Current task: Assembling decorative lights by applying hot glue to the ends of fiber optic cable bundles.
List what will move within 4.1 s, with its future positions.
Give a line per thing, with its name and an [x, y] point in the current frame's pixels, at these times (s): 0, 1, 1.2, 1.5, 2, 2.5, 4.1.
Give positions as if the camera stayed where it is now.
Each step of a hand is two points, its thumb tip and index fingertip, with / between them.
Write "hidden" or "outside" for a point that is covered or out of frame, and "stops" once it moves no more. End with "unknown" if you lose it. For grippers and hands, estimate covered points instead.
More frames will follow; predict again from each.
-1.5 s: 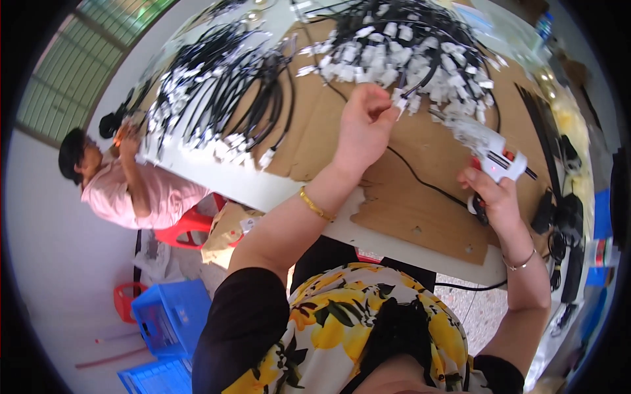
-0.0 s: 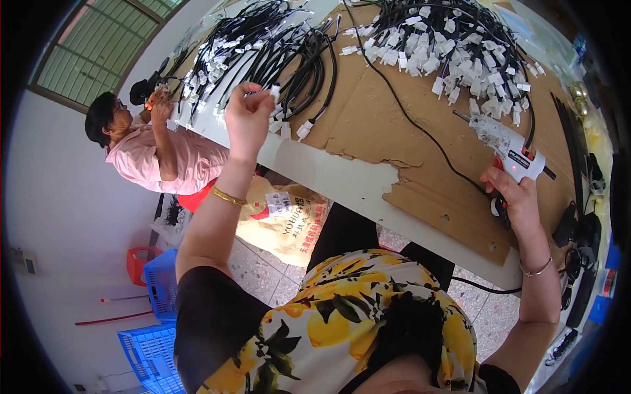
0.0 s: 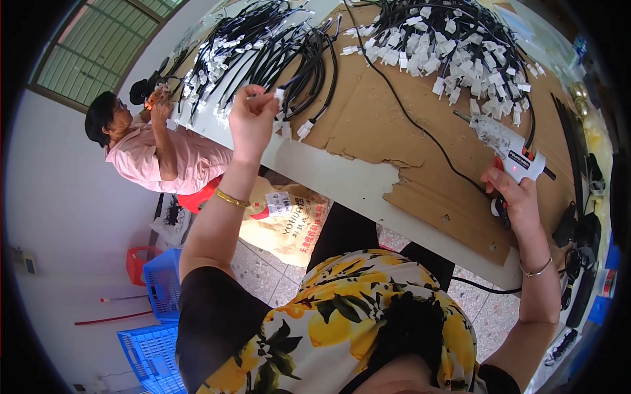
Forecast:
white hot glue gun: [513, 153] [502, 156] [502, 155] [503, 151] [502, 147] [524, 147] [535, 145]
black cable with white connector: hidden hidden hidden hidden outside [490, 66] [436, 42]
left hand: [273, 99]/[262, 90] [298, 101]/[291, 91] [337, 42]/[337, 35] [360, 22]/[365, 14] [371, 0]/[368, 2] [450, 73]/[456, 83] [418, 71]/[419, 65]
right hand: [494, 171]/[491, 166] [485, 173]/[486, 171] [484, 174]/[485, 169] [483, 169]/[484, 165] [485, 169]/[485, 163] [506, 162]/[498, 159] [519, 160]/[505, 157]

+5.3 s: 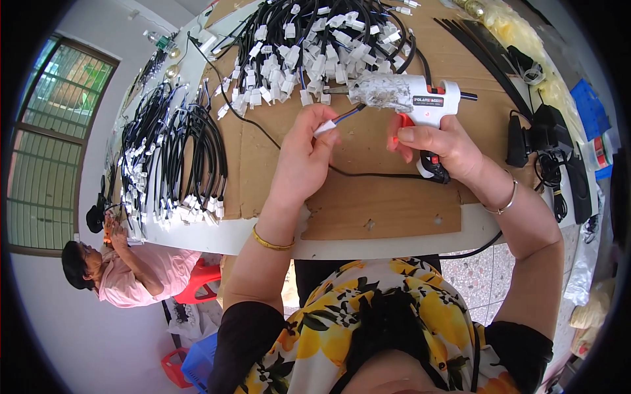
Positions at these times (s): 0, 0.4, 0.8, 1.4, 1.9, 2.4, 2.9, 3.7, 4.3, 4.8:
white hot glue gun: [419, 99] [421, 102] [417, 101] [422, 106] [409, 111] [402, 114] [400, 115] stops
black cable with white connector: [394, 74] [317, 44] [323, 37] [289, 47] [298, 48] [301, 51] [303, 51] [302, 51] [309, 46] [312, 46]
left hand: [332, 133]/[336, 118] [296, 111]/[298, 86] [315, 114]/[319, 96] [309, 106]/[309, 94] [328, 121]/[324, 110] [328, 122]/[323, 114] [329, 123]/[322, 114] [328, 122]/[318, 116] [324, 123]/[316, 117] [323, 123]/[316, 120]
right hand: [405, 132]/[397, 139] [407, 135]/[398, 141] [403, 133]/[394, 135] [407, 138]/[401, 132] [392, 145]/[392, 133] [388, 149]/[388, 132] [386, 149]/[387, 132] [386, 152]/[385, 131] [385, 152]/[384, 127] [386, 154]/[387, 133]

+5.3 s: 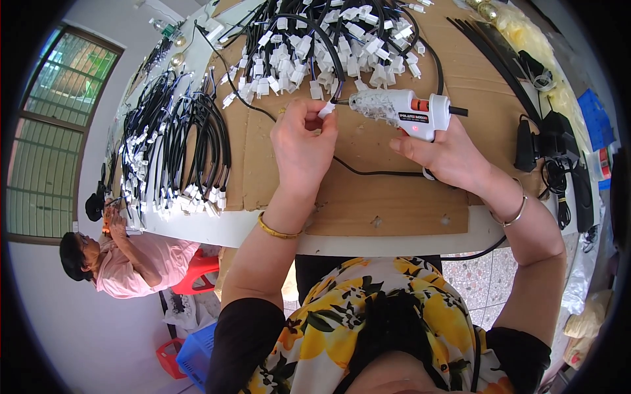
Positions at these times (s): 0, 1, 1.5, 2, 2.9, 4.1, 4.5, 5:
white hot glue gun: [409, 112] [414, 106] stops
black cable with white connector: [321, 34] [315, 36] [321, 32] [320, 31] [316, 30] [323, 34] [301, 46] [301, 53]
left hand: [330, 114]/[323, 110] [334, 114]/[325, 104] [332, 113]/[323, 104] [331, 113]/[322, 102] [332, 114]/[324, 102] [330, 117]/[327, 103] [333, 119]/[315, 98] [333, 119]/[315, 102]
right hand: [397, 148]/[398, 128] [399, 142]/[401, 129] [398, 139]/[402, 126] [398, 140]/[405, 129] [399, 136]/[405, 126] [399, 138]/[405, 128] [402, 136]/[405, 134] [401, 141]/[403, 130]

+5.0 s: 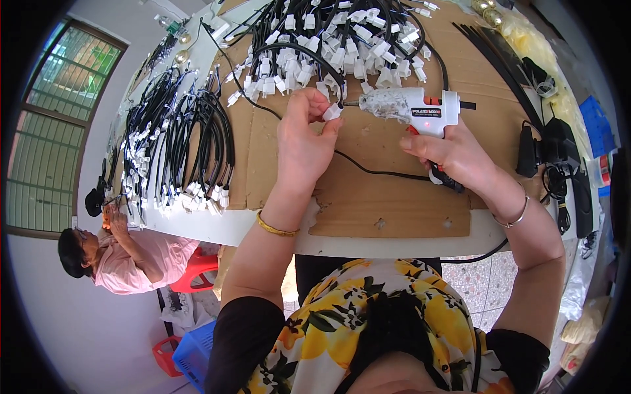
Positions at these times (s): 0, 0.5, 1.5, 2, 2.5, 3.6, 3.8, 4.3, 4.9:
white hot glue gun: [421, 108] [418, 113] [414, 114] [413, 115] [412, 116] [419, 111] [417, 112] [421, 107] [441, 89]
black cable with white connector: [310, 53] [316, 53] [321, 55] [322, 54] [319, 53] [318, 53] [318, 53] [314, 49] hidden
left hand: [339, 120]/[322, 102] [336, 122]/[327, 106] [333, 118]/[332, 111] [333, 120]/[335, 109] [332, 118]/[329, 108] [339, 121]/[321, 104] [341, 121]/[324, 103] [339, 119]/[327, 104] [301, 69]/[279, 52]
right hand: [406, 144]/[409, 133] [404, 147]/[408, 135] [400, 148]/[406, 134] [401, 147]/[409, 139] [401, 150]/[397, 132] [404, 142]/[410, 129] [403, 145]/[409, 134] [405, 138]/[410, 127] [426, 110]/[418, 110]

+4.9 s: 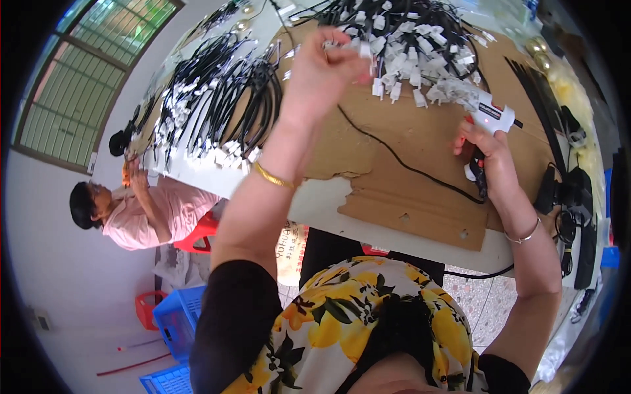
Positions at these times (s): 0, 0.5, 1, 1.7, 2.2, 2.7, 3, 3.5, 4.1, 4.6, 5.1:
black cable with white connector: hidden hidden [226, 85] [238, 111] [248, 109] [224, 119] [205, 121] [210, 126] [206, 130] stops
left hand: [366, 61]/[348, 41] outside [205, 121]/[193, 114] [225, 164]/[211, 163] [235, 167]/[222, 166] [217, 173]/[206, 176] [201, 175]/[193, 180] [209, 180]/[203, 183] [229, 172]/[211, 172] [215, 186]/[204, 181] [220, 181]/[204, 180]
right hand: [466, 125]/[459, 125] [465, 126]/[459, 125] [467, 125]/[461, 122] [467, 124]/[462, 121] [467, 123]/[462, 121] [467, 123]/[462, 120] [469, 124]/[463, 123] [474, 122]/[467, 118] stops

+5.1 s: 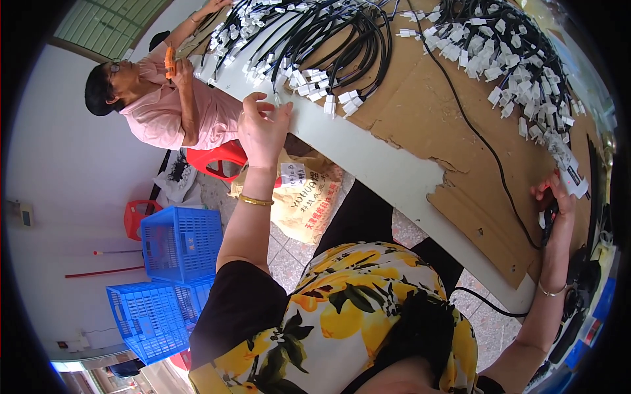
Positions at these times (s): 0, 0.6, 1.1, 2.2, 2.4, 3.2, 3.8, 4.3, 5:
white hot glue gun: [569, 172] [567, 173] [565, 174] [561, 170] [559, 167] [570, 179] [553, 185] [546, 182] [543, 182]
black cable with white connector: hidden hidden hidden hidden [511, 7] [515, 43] [544, 88] [546, 93] [545, 93]
left hand: [283, 106]/[264, 99] [265, 106]/[249, 100] [276, 43]/[279, 47] unknown
right hand: [558, 180]/[551, 170] [558, 180]/[550, 171] [551, 178]/[543, 175] [546, 178]/[541, 174] [544, 176]/[539, 172] [558, 182]/[549, 177] [533, 198]/[533, 185] [525, 198]/[529, 179] [521, 196]/[526, 183]

